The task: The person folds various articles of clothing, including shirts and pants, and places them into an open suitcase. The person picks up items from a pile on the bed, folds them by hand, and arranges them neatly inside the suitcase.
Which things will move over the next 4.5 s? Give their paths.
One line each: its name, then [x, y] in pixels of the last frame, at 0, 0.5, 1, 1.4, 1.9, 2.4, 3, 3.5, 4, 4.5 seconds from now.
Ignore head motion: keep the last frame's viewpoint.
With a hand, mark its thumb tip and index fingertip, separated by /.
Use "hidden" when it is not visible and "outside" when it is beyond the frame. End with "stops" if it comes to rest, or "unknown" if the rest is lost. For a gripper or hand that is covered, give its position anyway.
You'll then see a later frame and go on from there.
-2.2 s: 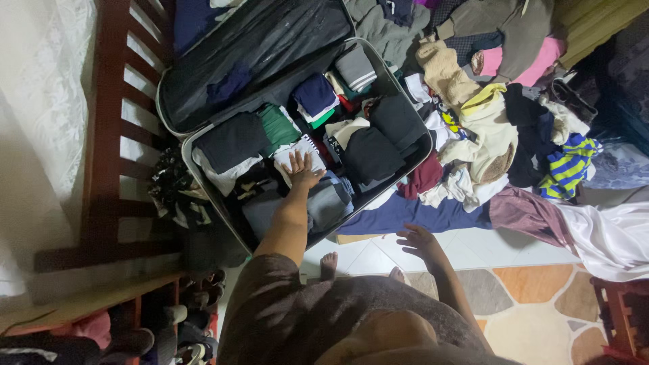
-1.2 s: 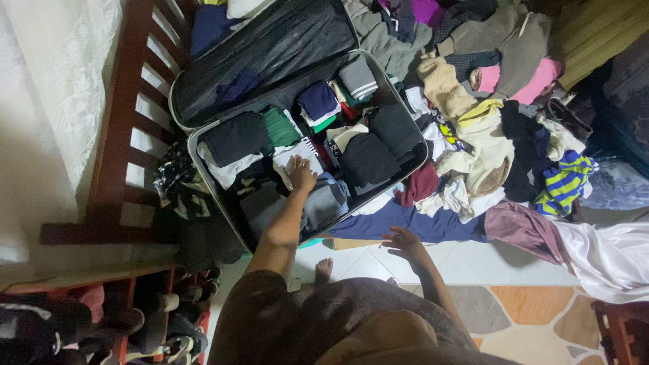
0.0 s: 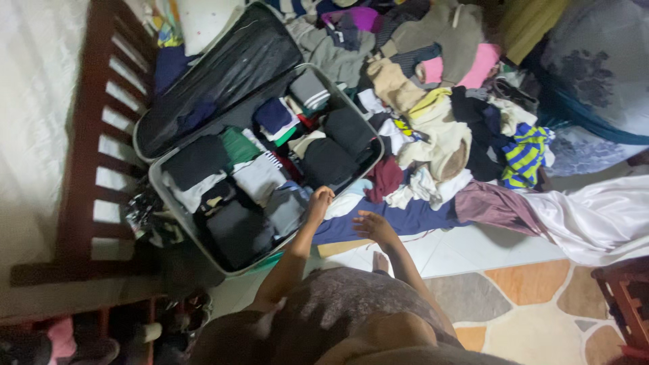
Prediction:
cream hoodie with yellow hem: [440, 138] [440, 138] [440, 138] [436, 127] [435, 135] [450, 128] [462, 123] [394, 170] [373, 165] [400, 155]
left hand: [329, 188]/[334, 195] [375, 179]/[378, 181] [392, 165]/[395, 167] [392, 157]/[395, 159] [384, 162]/[387, 163] [384, 160]/[388, 160] [376, 149]/[379, 149] [370, 151]/[384, 143] [350, 168]/[359, 161] [376, 195]/[374, 188]
right hand: [365, 216]/[359, 212] [423, 178]/[418, 177] [455, 154]/[454, 152] [439, 144]/[451, 133] [438, 135]/[440, 141] [469, 112]/[474, 113] [482, 78]/[489, 82] [411, 175]/[416, 172] [406, 166]/[404, 163] [443, 131]/[442, 112]

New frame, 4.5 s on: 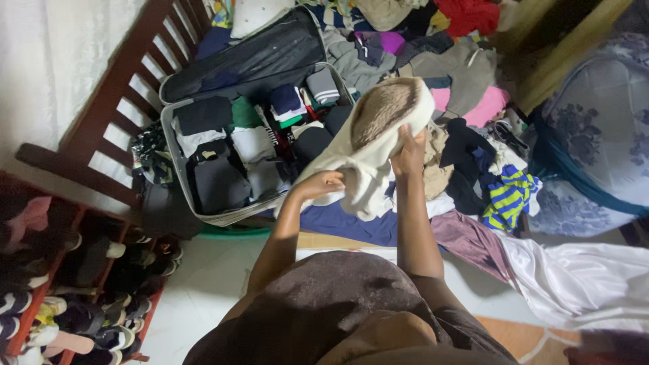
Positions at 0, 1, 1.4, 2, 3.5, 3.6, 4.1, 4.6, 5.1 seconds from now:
cream hoodie with yellow hem: [367, 147] [351, 173] [360, 183] [375, 187] [394, 176] [392, 176] [394, 174] [372, 180] [385, 189]
left hand: [343, 186]/[344, 181] [362, 168]/[365, 155] [354, 164]/[353, 157] [337, 149]/[335, 133] [349, 160]/[375, 153] [347, 158]/[375, 152] [348, 163]/[364, 154] [350, 162]/[368, 156] [341, 189]/[343, 185]
right hand: [402, 126]/[406, 111] [375, 202]/[370, 172] [407, 172]/[408, 161] [420, 160]/[416, 153] [444, 177]/[432, 160] [439, 177]/[429, 160] [441, 181]/[430, 164] [411, 173]/[396, 164] [421, 172]/[407, 160]

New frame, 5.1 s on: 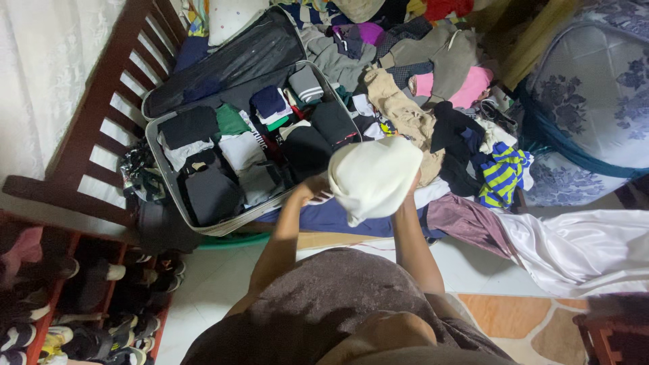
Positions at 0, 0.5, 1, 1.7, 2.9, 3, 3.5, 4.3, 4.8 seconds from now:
cream hoodie with yellow hem: [373, 178] [379, 188] [370, 177] [368, 176] [333, 144] [338, 141] [355, 158] [358, 153] [361, 157]
left hand: [330, 184]/[332, 180] [352, 159]/[350, 148] [324, 145]/[331, 135] [341, 152]/[326, 138] [323, 109]/[304, 100] [327, 112]/[309, 103] [348, 140]/[332, 131] [365, 170]/[360, 134] [362, 152]/[343, 126]
right hand: [407, 157]/[392, 147] [396, 168]/[385, 157] [420, 166]/[417, 152] [413, 160]/[411, 147] [314, 186]/[339, 163] [331, 173]/[354, 156] [371, 152]/[384, 145] [373, 147]/[393, 132] [370, 152]/[390, 129]

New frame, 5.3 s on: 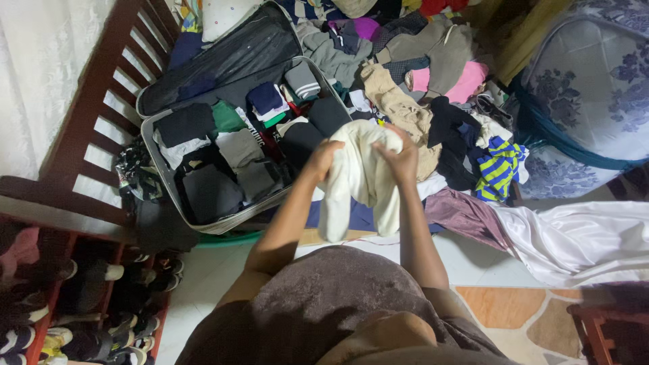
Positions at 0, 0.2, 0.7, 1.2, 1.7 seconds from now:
cream hoodie with yellow hem: [360, 167] [360, 167] [358, 173] [340, 154] [332, 161]
left hand: [341, 143]/[345, 143] [333, 135]/[344, 140] [344, 152]/[355, 150] [318, 151]/[329, 137] [318, 136]/[323, 117]
right hand: [374, 146]/[386, 126] [398, 128]/[404, 110] [391, 107]/[391, 100] [406, 113]/[392, 113] [346, 161]/[351, 143]

